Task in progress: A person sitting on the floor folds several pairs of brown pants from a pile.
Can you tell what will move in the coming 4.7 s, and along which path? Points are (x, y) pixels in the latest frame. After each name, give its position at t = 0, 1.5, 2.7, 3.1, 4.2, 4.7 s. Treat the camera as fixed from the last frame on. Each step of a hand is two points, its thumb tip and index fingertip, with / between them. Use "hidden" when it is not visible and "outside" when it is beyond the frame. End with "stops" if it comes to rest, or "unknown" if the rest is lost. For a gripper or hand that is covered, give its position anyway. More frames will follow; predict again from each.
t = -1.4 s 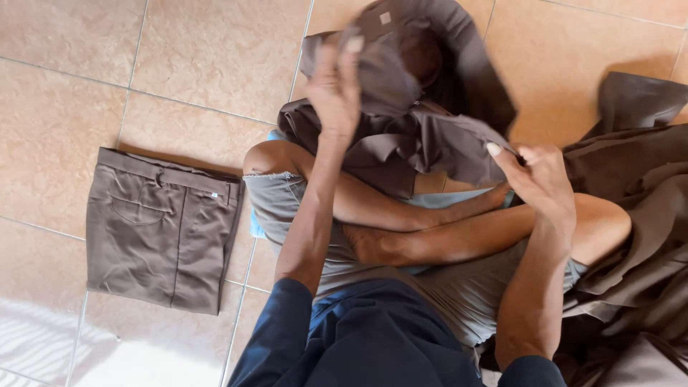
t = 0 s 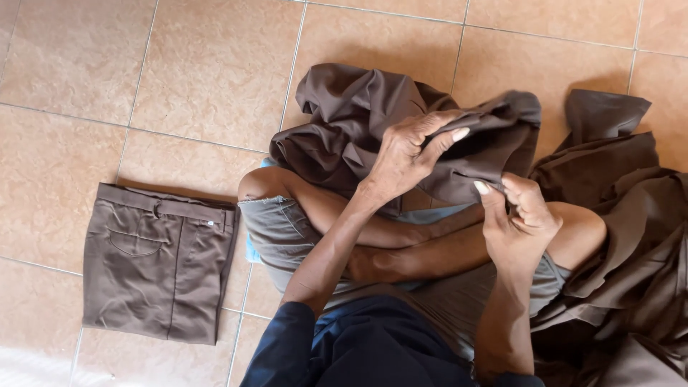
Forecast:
brown pants: (392, 129) (401, 89) (418, 112) (407, 118) (403, 121) (398, 115)
left hand: (459, 130)/(465, 114) (302, 75)/(293, 73) (284, 121)/(279, 122) (261, 114)/(258, 117) (257, 118)/(253, 122) (272, 94)/(269, 93)
right hand: (483, 186)/(496, 179) (487, 152)/(496, 151) (501, 116)/(515, 100) (489, 140)/(490, 129) (487, 131)/(486, 137) (527, 134)/(542, 126)

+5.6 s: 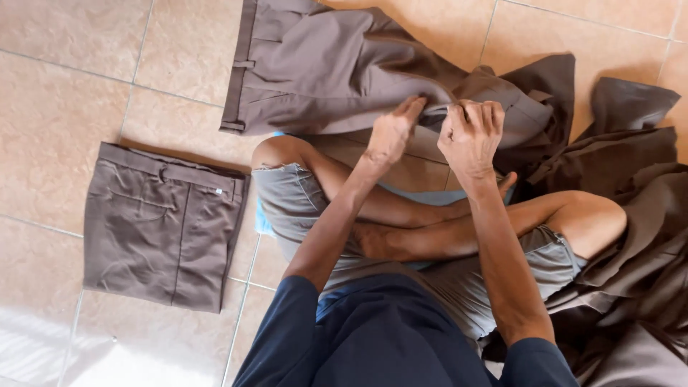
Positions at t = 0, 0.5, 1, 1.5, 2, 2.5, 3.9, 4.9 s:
brown pants: (387, 75) (354, 88) (420, 38) (382, 83) (373, 90) (363, 84) (361, 91) (366, 83)
left hand: (415, 123)/(423, 96) (276, 73)/(280, 43) (259, 56)/(255, 19) (350, 118)/(349, 95) (347, 117)/(338, 98) (335, 94)/(322, 80) (362, 76)/(350, 42) (367, 130)/(345, 92)
right hand: (453, 110)/(451, 111) (483, 121)/(480, 121) (615, 95)/(602, 100) (456, 155)/(464, 158) (502, 130)/(518, 129) (508, 122)/(517, 122) (502, 109)/(514, 120) (491, 127)/(500, 128)

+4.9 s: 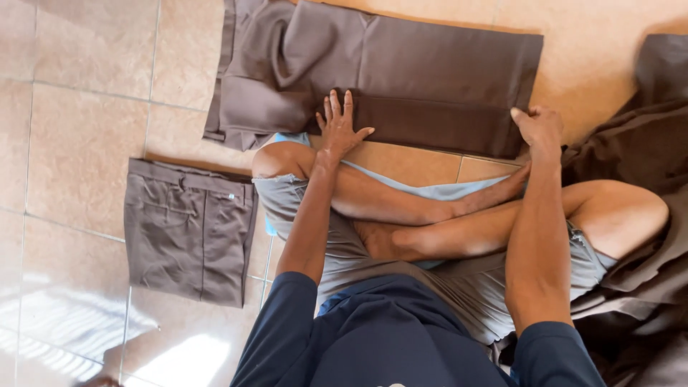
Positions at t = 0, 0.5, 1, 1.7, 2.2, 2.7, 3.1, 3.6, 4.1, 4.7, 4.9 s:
brown pants: (371, 81) (377, 82) (378, 80) (365, 85) (355, 83) (360, 81) (355, 86) (376, 82) (365, 83) (350, 81) (360, 84)
left hand: (373, 131)/(347, 93) (384, 135)/(352, 94) (383, 134)/(353, 92) (377, 116)/(367, 102) (376, 116)/(371, 109) (377, 123)/(374, 117) (377, 126)/(374, 119) (379, 131)/(375, 123) (410, 128)/(400, 126) (367, 116)/(359, 115) (389, 120)/(378, 116)
right hand: (518, 115)/(529, 115) (533, 111)/(544, 113) (513, 109)/(510, 98) (507, 91)/(519, 90) (528, 105)/(532, 110) (472, 110)/(473, 107) (509, 107)/(518, 108) (480, 107)/(491, 105) (518, 108)/(531, 99) (485, 106)/(497, 105) (509, 111)/(516, 112)

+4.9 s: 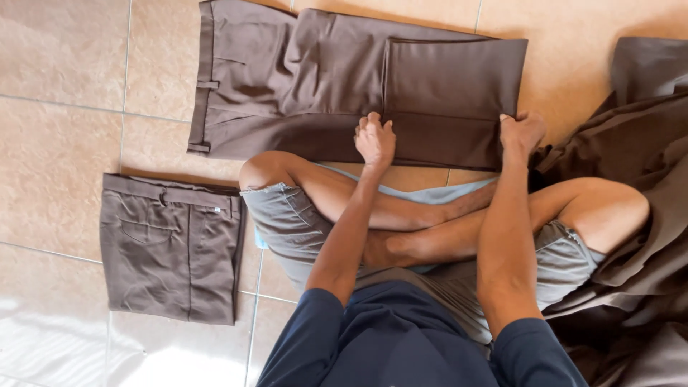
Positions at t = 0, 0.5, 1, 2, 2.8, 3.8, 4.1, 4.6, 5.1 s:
brown pants: (360, 88) (365, 87) (359, 92) (350, 90) (331, 64) (402, 81) (415, 82) stops
left hand: (390, 124)/(379, 120) (380, 125)/(372, 122) (370, 106)/(364, 105) (348, 118)/(346, 108) (391, 119)/(392, 118) (397, 111)/(387, 90) (384, 106)/(373, 80) (385, 105)/(370, 79) (380, 108)/(368, 85)
right hand: (507, 114)/(514, 115) (509, 115)/(520, 116) (510, 110)/(519, 123) (500, 114)/(511, 121) outside (436, 114)/(468, 88) (388, 102)/(402, 73) (477, 34)/(499, 14) (454, 87)/(479, 58)

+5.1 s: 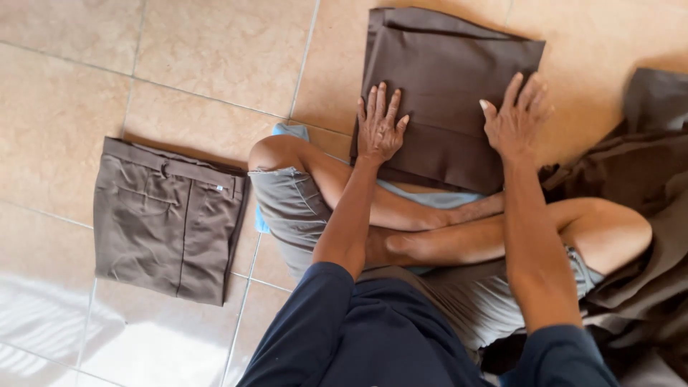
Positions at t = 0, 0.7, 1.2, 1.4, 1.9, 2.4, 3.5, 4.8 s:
brown pants: (446, 99) (450, 103) (458, 59) (464, 29) (446, 75) (464, 82) (469, 65) (450, 67)
left hand: (405, 117)/(395, 91) (388, 102)/(372, 82) unknown
right hand: (483, 103)/(514, 77) (470, 134)/(498, 106) (518, 110)/(505, 109) (533, 116)/(500, 119) (466, 126)/(464, 145) (472, 136)/(470, 146) (533, 118)/(545, 119) (494, 115)/(518, 97)

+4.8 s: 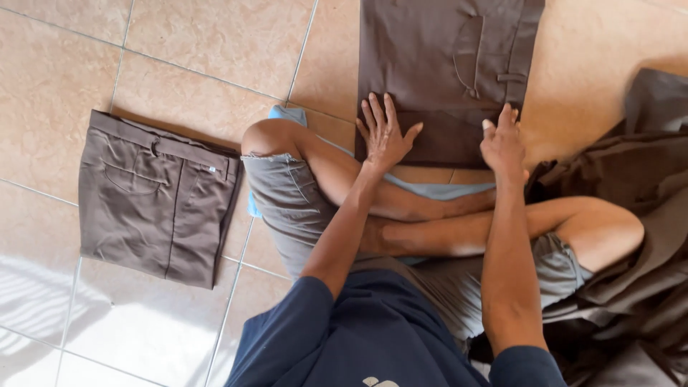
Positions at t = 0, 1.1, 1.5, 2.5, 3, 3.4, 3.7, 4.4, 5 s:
brown pants: (446, 75) (454, 96) (451, 95) (446, 94) (446, 94) (446, 94) (452, 84) stops
left hand: (419, 123)/(385, 89) (418, 139)/(388, 99) (416, 139)/(387, 100) (408, 95)/(384, 74) (405, 73)/(384, 40) (370, 93)/(350, 77) (374, 109)/(351, 92) (367, 102)/(365, 87) (367, 100)/(360, 91)
right hand: (488, 125)/(513, 108) (517, 129)/(523, 135) (513, 131)/(518, 135) (457, 138)/(492, 121) (453, 144)/(489, 126) (487, 129)/(523, 117) (509, 120)/(523, 118) (508, 128)/(524, 115) (509, 126)/(519, 125)

